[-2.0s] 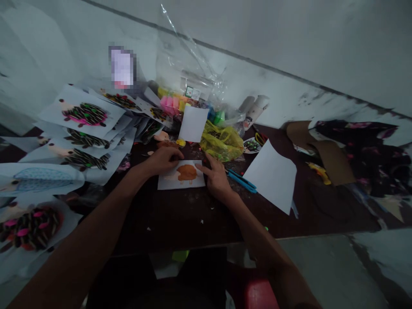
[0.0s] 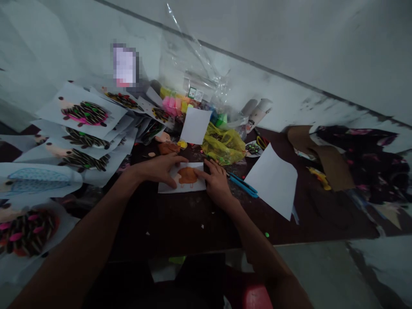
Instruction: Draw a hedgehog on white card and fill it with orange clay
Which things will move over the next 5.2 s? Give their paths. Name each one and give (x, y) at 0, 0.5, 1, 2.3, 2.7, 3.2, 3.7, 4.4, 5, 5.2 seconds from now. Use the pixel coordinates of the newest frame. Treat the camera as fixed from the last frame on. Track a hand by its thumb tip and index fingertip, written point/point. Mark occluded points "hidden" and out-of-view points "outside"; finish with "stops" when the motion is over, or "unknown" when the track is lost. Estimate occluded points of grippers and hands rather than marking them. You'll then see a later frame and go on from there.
right hand: (206, 177)/(195, 171) (204, 178)/(194, 171) (205, 178)/(195, 171) (209, 180)/(196, 175) (207, 183)/(194, 177) (209, 181)/(196, 176) (207, 183)/(194, 178) (207, 183)/(195, 179) (205, 181)/(193, 174) (190, 186)/(187, 174)

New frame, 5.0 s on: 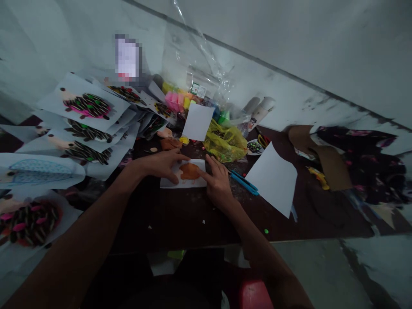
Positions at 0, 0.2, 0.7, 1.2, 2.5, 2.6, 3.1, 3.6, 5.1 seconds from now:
left hand: (178, 181)/(190, 160) (178, 181)/(190, 160) (179, 181)/(190, 160) (178, 180)/(189, 162) (176, 179)/(189, 163) (176, 179)/(189, 163) (175, 178)/(189, 161) (173, 159)/(179, 155) (172, 164)/(182, 160)
right hand: (207, 178)/(195, 170) (192, 182)/(189, 170) (188, 178)/(184, 168) (185, 182)/(181, 176) (186, 186)/(183, 179) (185, 186)/(182, 178) (187, 183)/(183, 176) (188, 180)/(184, 177) (188, 175)/(182, 167)

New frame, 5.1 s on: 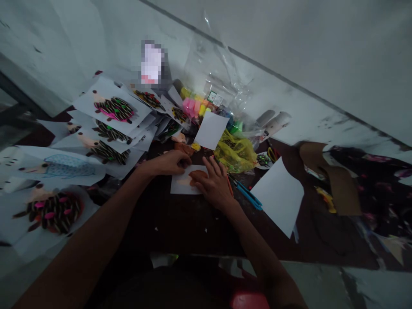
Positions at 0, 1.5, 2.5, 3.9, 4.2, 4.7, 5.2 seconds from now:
right hand: (195, 182)/(190, 174) (196, 180)/(193, 171) (201, 179)/(198, 169) (200, 183)/(195, 173) (201, 180)/(196, 171) (201, 181)/(197, 172) (194, 184)/(190, 174)

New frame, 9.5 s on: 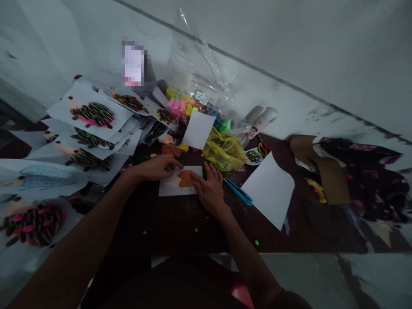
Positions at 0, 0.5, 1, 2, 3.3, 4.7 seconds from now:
right hand: (194, 181)/(190, 172) (194, 178)/(191, 170) (191, 178)/(189, 171) (192, 178)/(192, 171) (185, 191)/(182, 180) (185, 190)/(183, 179)

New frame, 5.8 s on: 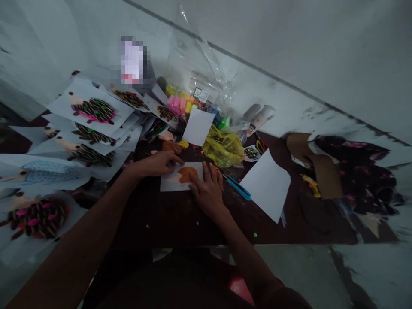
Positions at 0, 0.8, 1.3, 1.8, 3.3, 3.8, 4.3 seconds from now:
right hand: (190, 184)/(190, 173) (193, 183)/(193, 171) (196, 181)/(194, 170) (195, 177)/(194, 167) (186, 186)/(184, 176) (184, 187)/(182, 176) (182, 189)/(181, 178)

